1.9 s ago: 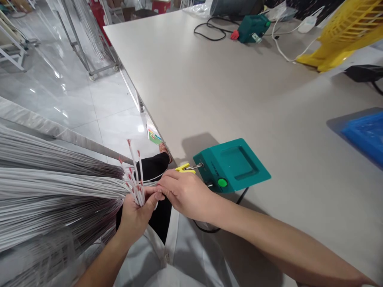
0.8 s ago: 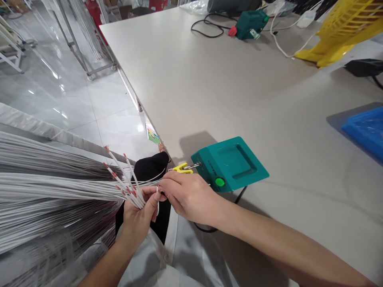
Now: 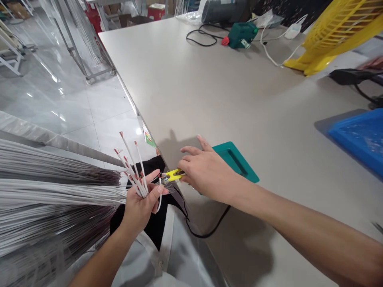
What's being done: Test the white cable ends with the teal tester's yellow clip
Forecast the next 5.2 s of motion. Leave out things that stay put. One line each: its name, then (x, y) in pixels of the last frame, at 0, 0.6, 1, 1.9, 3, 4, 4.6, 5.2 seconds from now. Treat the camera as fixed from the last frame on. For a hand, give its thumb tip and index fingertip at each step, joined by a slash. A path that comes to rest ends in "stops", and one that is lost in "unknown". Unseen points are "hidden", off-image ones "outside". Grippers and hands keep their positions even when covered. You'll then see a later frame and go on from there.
bundle of white cables with red tips: (135, 188) (139, 188) (137, 190) (114, 201) (111, 191) (120, 196) stops
left hand: (162, 184)/(157, 169) (166, 185)/(160, 171) (164, 187)/(157, 172) (146, 198)/(148, 199) (132, 180)/(140, 176) (150, 191)/(151, 193) (151, 196)/(151, 199) (148, 193)/(149, 194)
right hand: (183, 177)/(184, 174) (182, 179)/(180, 167) (180, 182)/(173, 163) (146, 193)/(146, 197) (151, 187)/(154, 197) (152, 186)/(146, 190) (148, 199)/(144, 202) (152, 191)/(144, 192)

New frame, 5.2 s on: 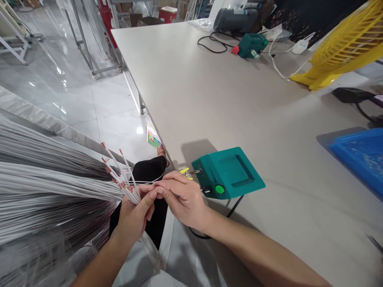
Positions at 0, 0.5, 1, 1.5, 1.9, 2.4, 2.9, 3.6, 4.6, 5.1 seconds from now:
bundle of white cables with red tips: (127, 191) (131, 193) (131, 193) (134, 189) (142, 185) (147, 184) (145, 185) (138, 188) (134, 190) (140, 186)
left hand: (156, 190)/(156, 191) (155, 191)/(157, 195) (159, 191)/(159, 194) (161, 187)/(158, 181) (169, 182)/(166, 170) (175, 183)/(168, 171) (173, 184)/(168, 174) (167, 188)/(165, 185) (162, 190)/(159, 193) (166, 182)/(163, 172)
right hand: (161, 188)/(153, 188) (162, 194)/(163, 196) (161, 189)/(158, 195) (184, 184)/(180, 180) (191, 173)/(190, 174) (196, 171)/(193, 177) (186, 183)/(182, 161) (179, 185)/(173, 177) (165, 186)/(165, 190) (188, 178)/(188, 174)

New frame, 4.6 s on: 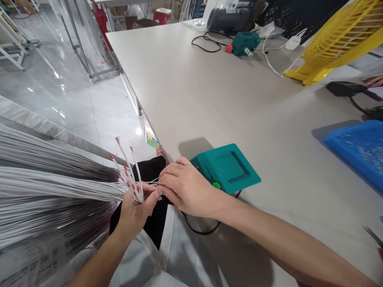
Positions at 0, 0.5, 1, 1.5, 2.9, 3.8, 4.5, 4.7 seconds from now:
bundle of white cables with red tips: (131, 191) (138, 186) (144, 185) (145, 186) (128, 191) (109, 191) (125, 191) (124, 191)
left hand: (159, 189)/(156, 193) (162, 181)/(160, 172) (172, 183)/(166, 170) (170, 183)/(166, 171) (155, 187)/(154, 187) (133, 179)/(140, 171) (157, 186)/(158, 188) (156, 186)/(156, 189)
right hand: (161, 185)/(162, 189) (185, 176)/(184, 173) (188, 172)/(189, 170) (185, 183)/(180, 163) (171, 174)/(165, 172) (156, 190)/(152, 197) (158, 186)/(152, 187) (159, 182)/(153, 187)

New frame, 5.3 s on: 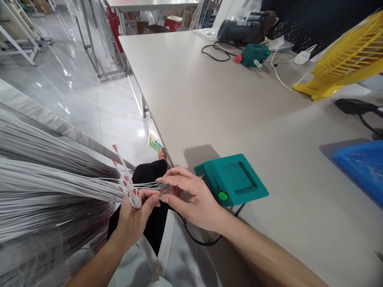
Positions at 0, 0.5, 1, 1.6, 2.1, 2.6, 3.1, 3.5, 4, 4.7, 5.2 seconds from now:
bundle of white cables with red tips: (128, 194) (128, 192) (130, 193) (124, 194) (131, 193) (134, 194) (132, 194) (134, 190) (144, 188) (149, 189) (136, 189)
left hand: (158, 194)/(159, 198) (155, 196)/(157, 201) (158, 197)/(159, 198) (150, 193)/(152, 194) (160, 195)/(161, 201) (160, 197)/(160, 205) (160, 197)/(160, 205) (161, 188)/(157, 178) (172, 185)/(167, 174) (175, 186)/(170, 176) (162, 187)/(157, 179)
right hand: (164, 193)/(158, 183) (158, 197)/(156, 199) (161, 191)/(157, 195) (166, 194)/(162, 193) (166, 194)/(162, 197) (164, 193)/(161, 200) (163, 192)/(162, 201) (185, 190)/(181, 181) (195, 177)/(193, 183) (189, 184)/(188, 173) (180, 196)/(177, 177)

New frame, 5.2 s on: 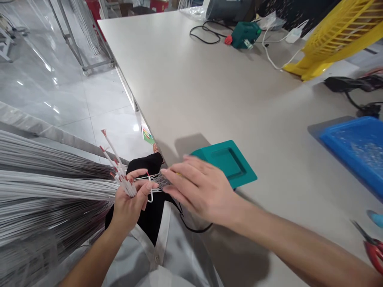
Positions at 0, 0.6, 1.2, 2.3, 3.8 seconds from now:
bundle of white cables with red tips: (124, 187) (122, 192) (133, 190) (128, 192) (117, 194)
left hand: (151, 182)/(146, 174) (151, 195)/(151, 196) (159, 195)/(155, 203) (152, 194)/(149, 210) (147, 192)/(148, 192)
right hand: (168, 189)/(164, 170) (161, 178)/(158, 180) (149, 188)/(148, 193) (158, 192)/(152, 198) (153, 189)/(153, 191)

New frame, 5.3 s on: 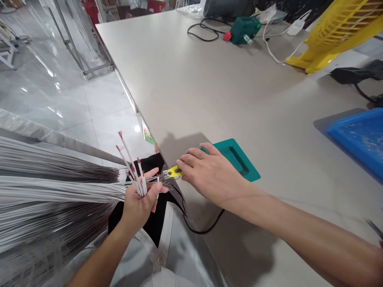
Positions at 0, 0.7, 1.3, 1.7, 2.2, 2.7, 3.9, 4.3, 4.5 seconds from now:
bundle of white cables with red tips: (134, 187) (143, 186) (125, 189) (117, 193) (122, 192) (132, 192) (122, 192) stops
left hand: (161, 181)/(156, 168) (167, 183)/(162, 170) (151, 183)/(148, 179) (148, 188)/(147, 193) (150, 188)/(148, 186) (159, 194)/(155, 206) (150, 186)/(150, 185) (146, 187)/(147, 199) (149, 191)/(150, 203)
right hand: (186, 168)/(184, 169) (184, 169)/(184, 167) (167, 186)/(162, 173) (146, 187)/(143, 191) (166, 168)/(162, 164) (151, 185)/(151, 192) (154, 180)/(148, 183) (158, 183)/(149, 184) (156, 189)/(148, 189)

